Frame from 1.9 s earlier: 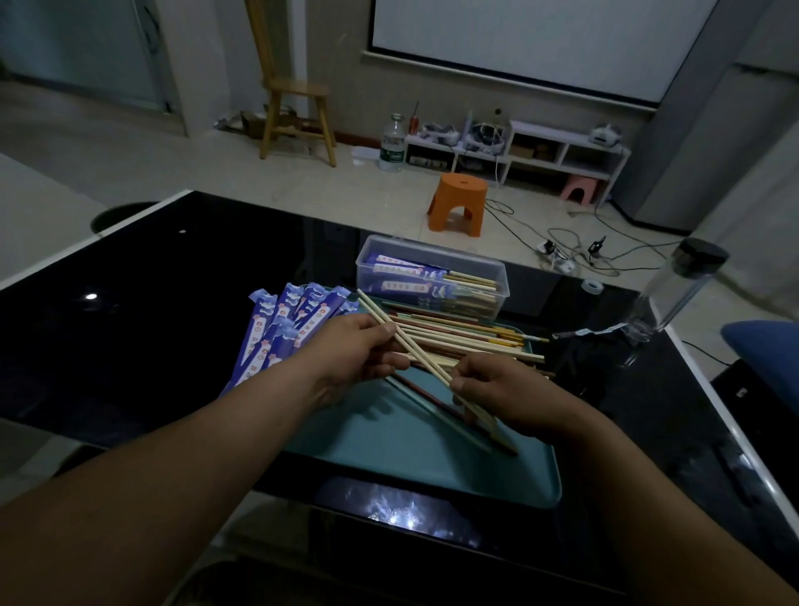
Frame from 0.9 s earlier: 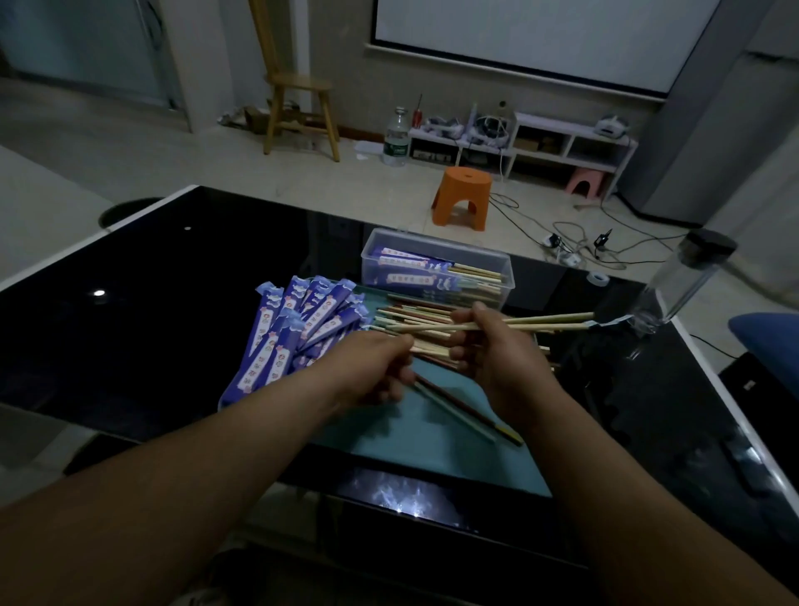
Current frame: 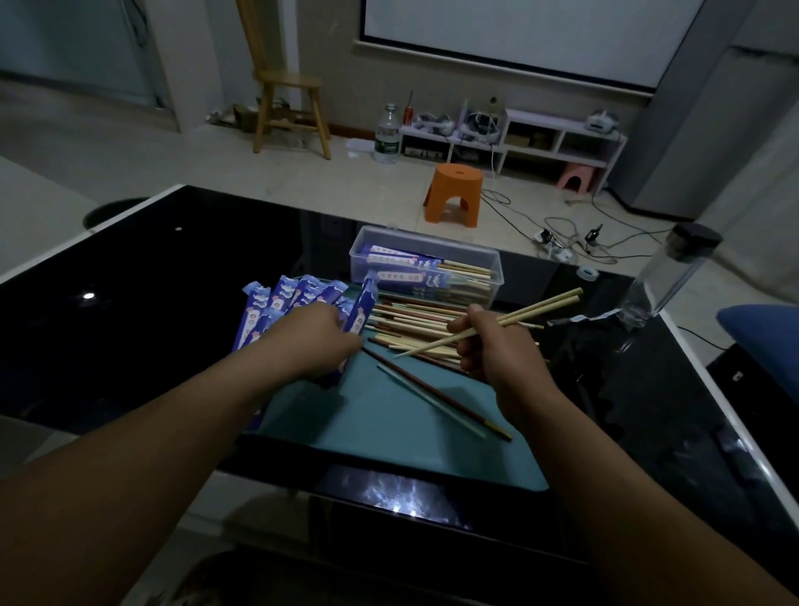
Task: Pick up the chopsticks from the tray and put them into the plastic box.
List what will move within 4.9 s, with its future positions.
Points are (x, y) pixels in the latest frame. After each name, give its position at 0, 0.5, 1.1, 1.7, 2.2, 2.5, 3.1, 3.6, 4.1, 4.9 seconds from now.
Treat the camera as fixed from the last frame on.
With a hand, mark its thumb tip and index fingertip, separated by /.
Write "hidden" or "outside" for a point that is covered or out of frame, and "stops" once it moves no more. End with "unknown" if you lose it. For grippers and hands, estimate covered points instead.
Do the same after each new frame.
pale wooden chopstick pair: (489, 326) (478, 336) (482, 333) (508, 316) (510, 316) (549, 298) (489, 321) (442, 348) (453, 321) (443, 321)
blue paper chopstick sleeve: (351, 327) (391, 354) (349, 341) (376, 353) (386, 351) (384, 352) (387, 361) (377, 374) (403, 326) (394, 318)
left hand: (351, 336)/(336, 343) (379, 369)/(375, 359) (357, 358)/(355, 330) (390, 340)/(400, 349) (426, 356)/(420, 352) (420, 351)/(415, 356) (424, 349)/(416, 366) (417, 357)/(404, 373) (380, 294)/(375, 309) (373, 293)/(372, 298)
right hand: (475, 309)/(449, 329) (456, 326)/(439, 338) (464, 326)/(447, 336) (495, 293)/(474, 319) (469, 304)/(459, 326) (521, 275)/(505, 296) (448, 310)/(435, 338) (497, 303)/(481, 321) (518, 298)/(503, 311) (507, 317)/(501, 321)

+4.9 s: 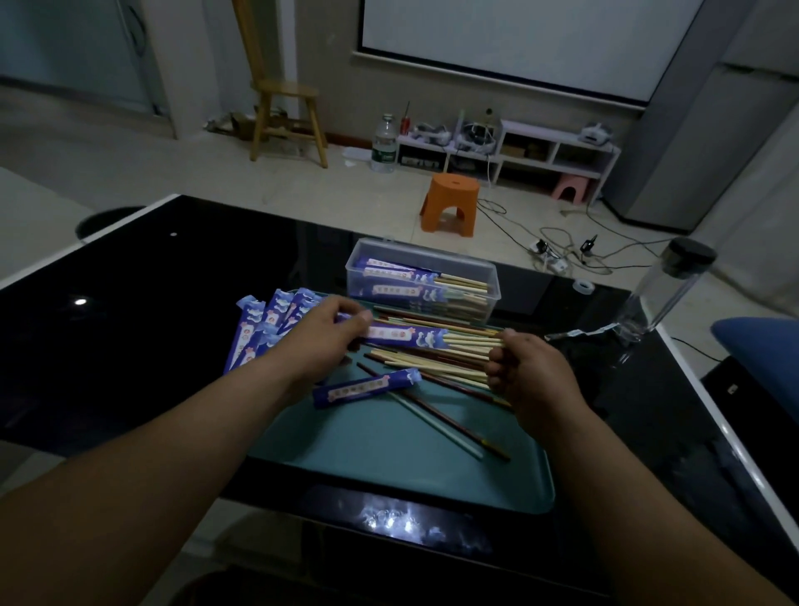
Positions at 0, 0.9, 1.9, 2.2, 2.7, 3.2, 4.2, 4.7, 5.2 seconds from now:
pale wooden chopstick pair: (439, 339) (433, 276) stops
dark red chopstick pair with yellow ends: (434, 411) (434, 411) (439, 409) (436, 408) (447, 394) (451, 384) (480, 342) (499, 347) (527, 336)
blue paper chopstick sleeve: (390, 335) (396, 269) stops
blue paper chopstick sleeve: (367, 387) (367, 387) (375, 393) (363, 383) (359, 340) (356, 339) (384, 359) (388, 374) (382, 369)
left hand: (368, 310)/(368, 314) (349, 298)/(348, 293) (376, 399)/(374, 378) (374, 394)/(359, 377) (377, 339)/(375, 348) (375, 342)/(374, 355) (403, 355)/(400, 370) (418, 378)/(408, 373) (409, 361)/(406, 374)
right hand: (503, 334)/(497, 338) (498, 291)/(497, 277) (450, 410)/(456, 407) (442, 413)/(454, 408) (452, 400)/(457, 398) (469, 392)/(465, 396) (457, 326)/(466, 359) (466, 336)/(467, 367) (487, 325)/(474, 348)

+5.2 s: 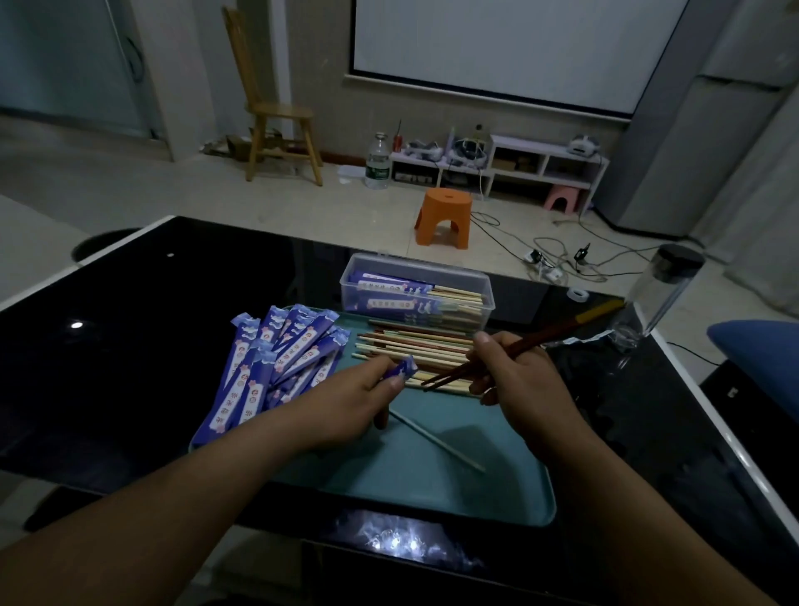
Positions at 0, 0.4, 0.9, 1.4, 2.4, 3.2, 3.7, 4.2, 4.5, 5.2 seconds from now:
dark red chopstick pair with yellow ends: (522, 345) (531, 340) (517, 345) (449, 382) (434, 374) (440, 282) (425, 288) stops
light bamboo chopstick pair: hidden hidden hidden hidden hidden (453, 388) (453, 388) (453, 388) (453, 398) (439, 404)
blue paper chopstick sleeve: (377, 382) (365, 393) (365, 406) (353, 426) (389, 380) (404, 276) (392, 283) stops
left hand: (405, 374)/(402, 387) (400, 390)/(387, 392) (410, 403)/(403, 407) (405, 404)/(397, 421) (385, 362)/(373, 384) (341, 298)/(342, 287) (350, 311)/(353, 298) (389, 393)/(396, 370) (384, 408)/(389, 394) (384, 396)/(386, 379)
right hand: (481, 335)/(469, 359) (492, 324)/(475, 347) (481, 326)/(469, 352) (530, 319)/(514, 329) (495, 349)/(485, 360) (502, 282)/(487, 286) (481, 304)/(473, 308) (471, 398)/(460, 374) (467, 402)/(459, 393) (444, 400)/(447, 404)

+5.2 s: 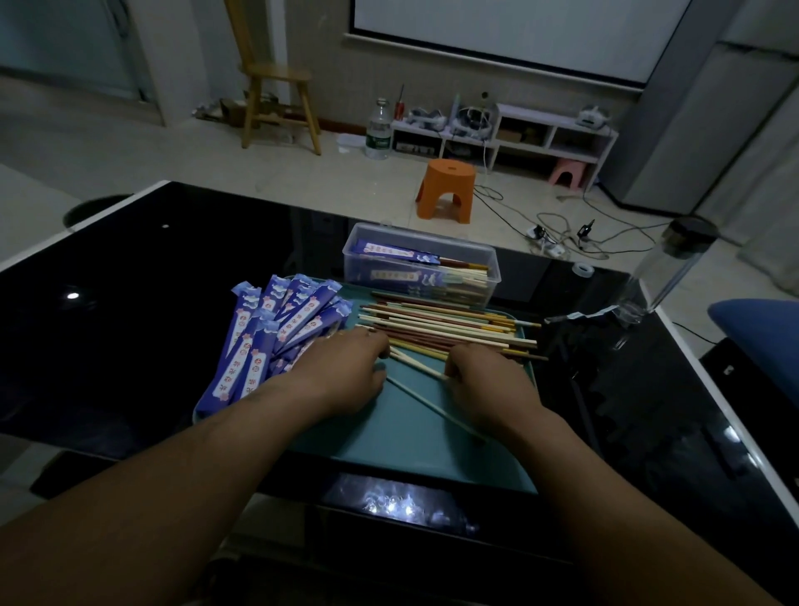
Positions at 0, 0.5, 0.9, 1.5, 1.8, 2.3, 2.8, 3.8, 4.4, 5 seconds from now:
light bamboo chopstick pair: (443, 376) (434, 377) (440, 363) (471, 322) (474, 320) (436, 318) (437, 326) (443, 327) (501, 291) (526, 293)
blue paper chopstick sleeve: (307, 312) (307, 312) (307, 312) (307, 312) (307, 312) (307, 312) (304, 298) (384, 330) (377, 348) (383, 361)
left hand: (388, 367)/(390, 350) (387, 365)/(389, 352) (407, 358)/(392, 360) (417, 361)/(412, 374) (427, 366)/(430, 372) (410, 369)/(423, 365) (317, 318)/(312, 301) (392, 313)/(406, 334) (411, 346)/(399, 351) (423, 358)/(419, 358)
right hand: (449, 372)/(451, 375) (436, 374)/(440, 377) (429, 367)/(431, 366) (467, 307)/(459, 328) (466, 291)/(464, 324) (412, 307)/(418, 343) (416, 309)/(423, 346) (417, 318)/(430, 352) (460, 291)/(458, 327) (490, 282)/(478, 307)

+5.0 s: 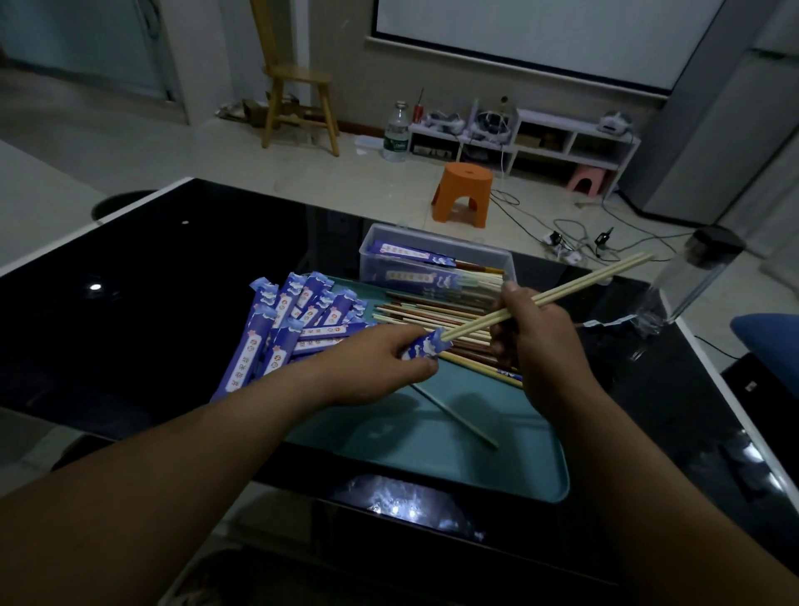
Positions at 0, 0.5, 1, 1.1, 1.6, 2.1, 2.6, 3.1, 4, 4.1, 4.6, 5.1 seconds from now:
light bamboo chopstick pair: (544, 297) (465, 339) (439, 351) (436, 353) (432, 345) (446, 324) (466, 234) (445, 254) stops
blue paper chopstick sleeve: (397, 360) (389, 380) (388, 378) (388, 377) (382, 353) (397, 325) (428, 229) (415, 246) stops
left hand: (437, 360)/(433, 359) (426, 355)/(419, 369) (424, 352)/(419, 367) (424, 354)/(418, 368) (426, 341)/(424, 355) (395, 284)/(399, 274) (358, 248)/(363, 247) (368, 272)/(372, 270) (383, 332)/(383, 330) (383, 330)/(383, 328) (383, 331)/(378, 328) (407, 350)/(418, 314)
right hand: (507, 285)/(494, 311) (549, 284)/(523, 301) (500, 300)/(479, 319) (496, 303)/(477, 320) (492, 313)/(484, 318) (508, 313)/(497, 318) (523, 236)/(511, 239) (500, 286)/(488, 290) (508, 373)/(494, 368) (501, 372)/(492, 370) (490, 395)/(493, 397) (505, 363)/(507, 370)

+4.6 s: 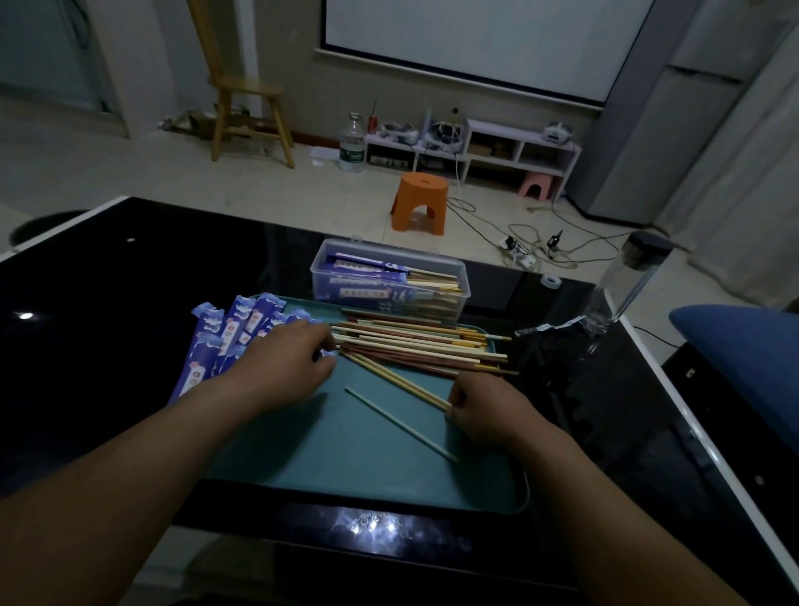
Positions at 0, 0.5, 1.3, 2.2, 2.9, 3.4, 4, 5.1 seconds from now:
yellow chopstick pair with blue print: (412, 387) (402, 371) (439, 367) (468, 360) (469, 353) (482, 336) (468, 337) (375, 370)
blue paper chopstick sleeve: (276, 356) (276, 356) (276, 356) (282, 364) (316, 349) (323, 359) (305, 368) (322, 380)
left hand: (337, 352)/(332, 348) (363, 370)/(372, 332) (384, 369)/(363, 393) (321, 365)/(304, 349) (357, 328)/(350, 335) (371, 360)/(359, 358) (367, 362)/(352, 362) (377, 375)/(363, 371)
right hand: (449, 408)/(452, 410) (461, 376)/(463, 384) (415, 355)/(404, 370) (444, 348)/(435, 360) (445, 342)/(437, 352) (462, 323)/(453, 332) (449, 324)/(445, 334) (451, 336)/(429, 354)

